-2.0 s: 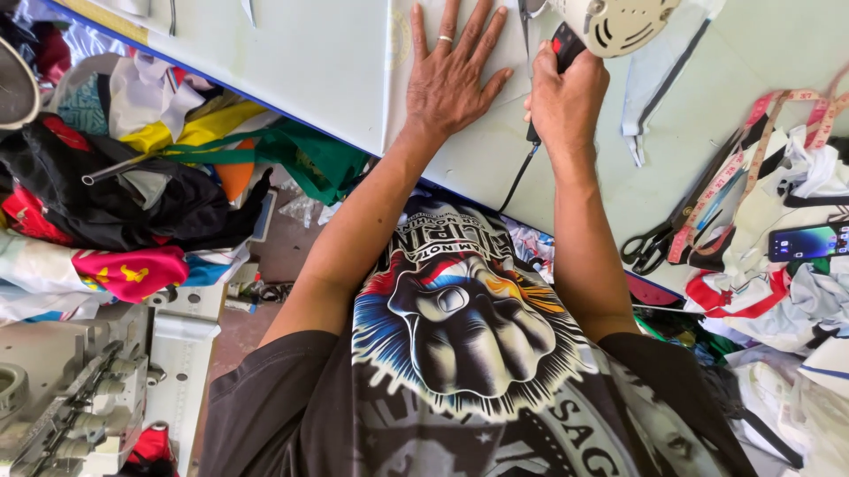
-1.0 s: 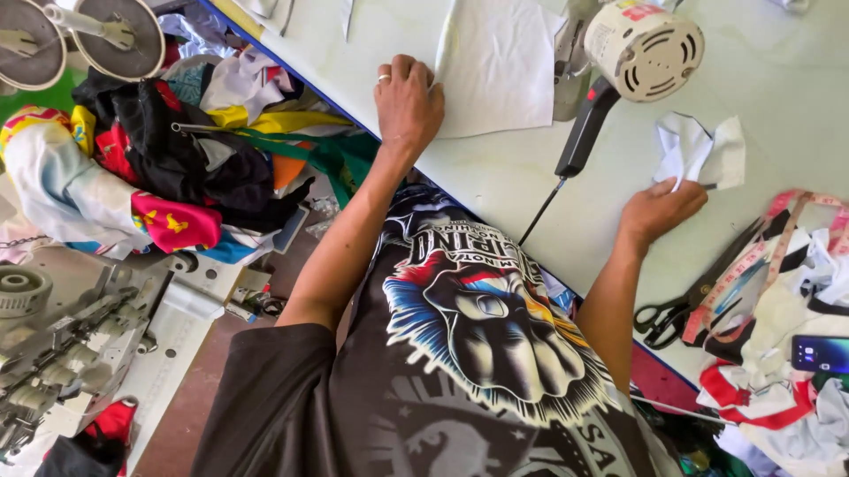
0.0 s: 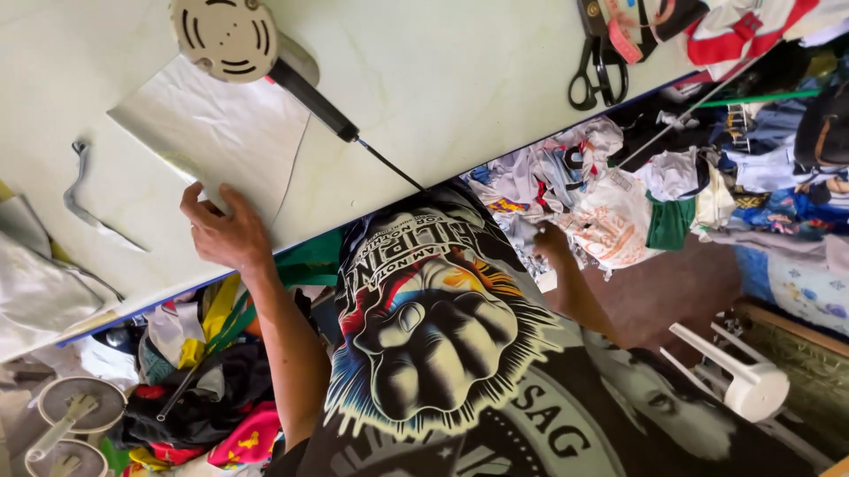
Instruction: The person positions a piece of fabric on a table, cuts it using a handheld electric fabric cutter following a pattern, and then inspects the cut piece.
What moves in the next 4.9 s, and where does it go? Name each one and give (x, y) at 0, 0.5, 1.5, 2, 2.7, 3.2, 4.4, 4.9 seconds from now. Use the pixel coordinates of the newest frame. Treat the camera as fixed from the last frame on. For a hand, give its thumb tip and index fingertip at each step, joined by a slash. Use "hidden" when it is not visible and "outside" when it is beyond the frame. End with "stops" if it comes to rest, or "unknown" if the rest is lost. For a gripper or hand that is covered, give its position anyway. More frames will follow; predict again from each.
electric fabric cutter: (236, 46) (236, 46) (135, 144) (91, 187) stops
thin fabric strip: (85, 215) (85, 215) (126, 306) hidden hidden hidden hidden hidden
white fabric panel with yellow logo: (219, 133) (224, 158) (243, 212) (253, 240) (281, 201) (309, 168) (300, 81) (285, 88)
left hand: (221, 189)/(198, 188) (209, 217)/(188, 210) (187, 332)/(189, 334) (135, 283)/(114, 274) (252, 245)/(187, 185) (332, 200)/(286, 138) (286, 170)/(271, 155) unknown
right hand: (535, 234)/(534, 223) (314, 127)/(308, 67) unknown

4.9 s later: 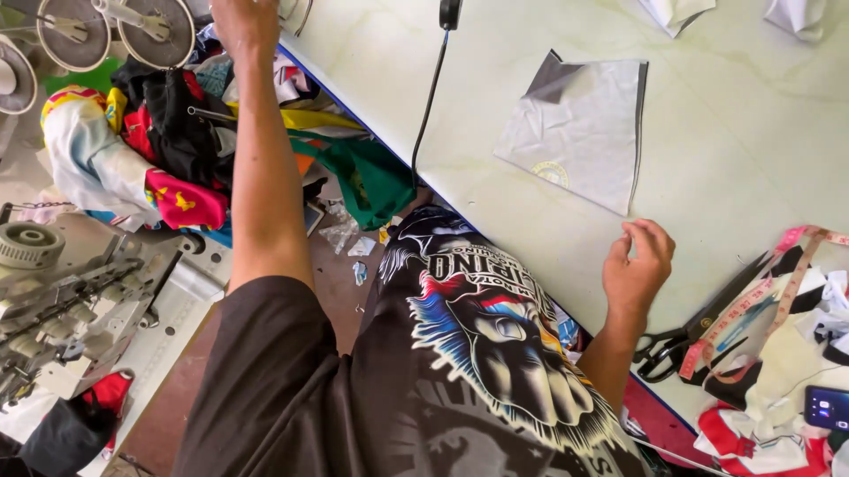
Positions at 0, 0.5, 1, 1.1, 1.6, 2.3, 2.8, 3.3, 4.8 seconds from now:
white fabric panel with yellow logo: hidden (325, 37) (520, 160) (555, 147) (561, 153) (582, 169) (604, 163) hidden (594, 118)
right hand: (626, 236)/(623, 228) (575, 204)/(569, 196) (569, 191)/(571, 180) (622, 184)/(620, 175) (603, 224)/(607, 230) (659, 200)/(681, 194) (699, 207)/(721, 196) unknown

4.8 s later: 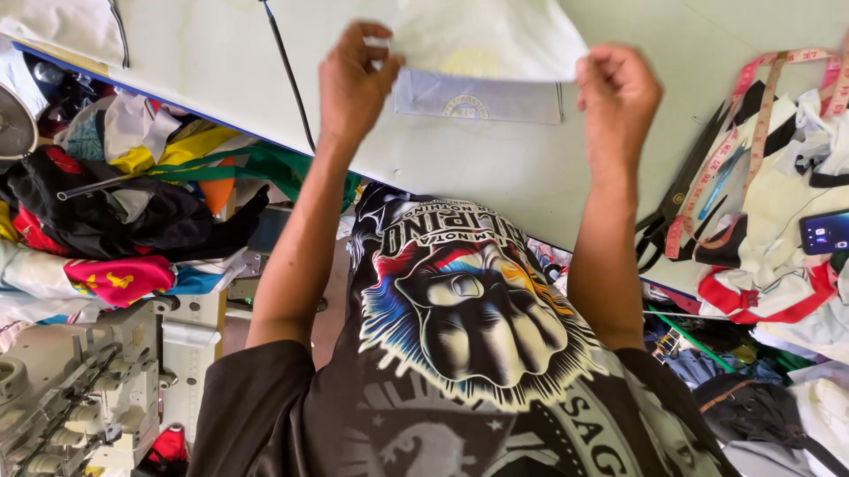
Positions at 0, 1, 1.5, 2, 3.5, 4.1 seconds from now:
white fabric panel with yellow logo: (484, 33) (475, 54) stops
left hand: (397, 56)/(390, 38) (94, 37)/(91, 62) (96, 59)/(91, 43) unknown
right hand: (581, 64)/(588, 56) (574, 96)/(574, 101) (575, 95)/(576, 101) (570, 101)/(569, 102) (414, 90)/outside (479, 223)/(449, 141)

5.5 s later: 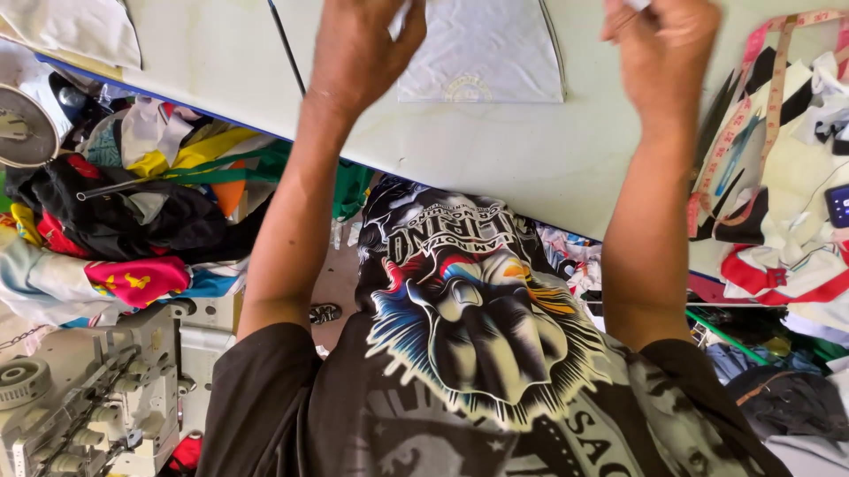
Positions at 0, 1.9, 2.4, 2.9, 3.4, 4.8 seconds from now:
white fabric panel with yellow logo: (634, 5) (467, 14) (467, 14) (467, 14) (467, 14) hidden
white fabric panel with yellow logo: hidden (108, 54) (439, 80) (462, 61) outside (490, 43)
white fabric panel with yellow logo: hidden hidden hidden (429, 119) (429, 119) (502, 0)
right hand: outside/(608, 5) (562, 52)/(566, 40) (441, 101)/(447, 43) (509, 48)/(509, 24) outside (608, 18)/outside

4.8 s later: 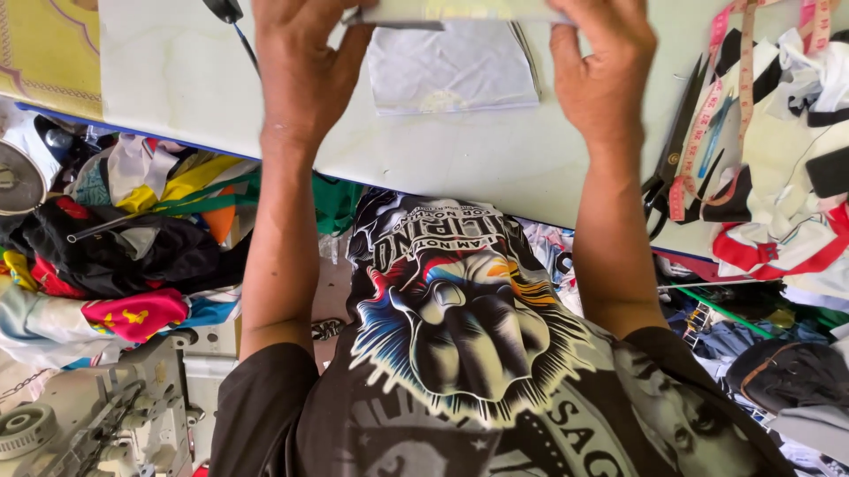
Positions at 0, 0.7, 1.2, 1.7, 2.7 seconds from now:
electric fabric cutter: (223, 9) (223, 9) (223, 9) (223, 9) outside
white fabric panel with yellow logo: (458, 11) outside (446, 40) (444, 40) (461, 53)
left hand: (366, 23)/(368, 14) outside (393, 110)/(393, 103) outside (33, 84)/outside
right hand: (565, 17)/outside outside (534, 97)/(523, 78) (517, 89)/(530, 86) (528, 90)/(540, 75)

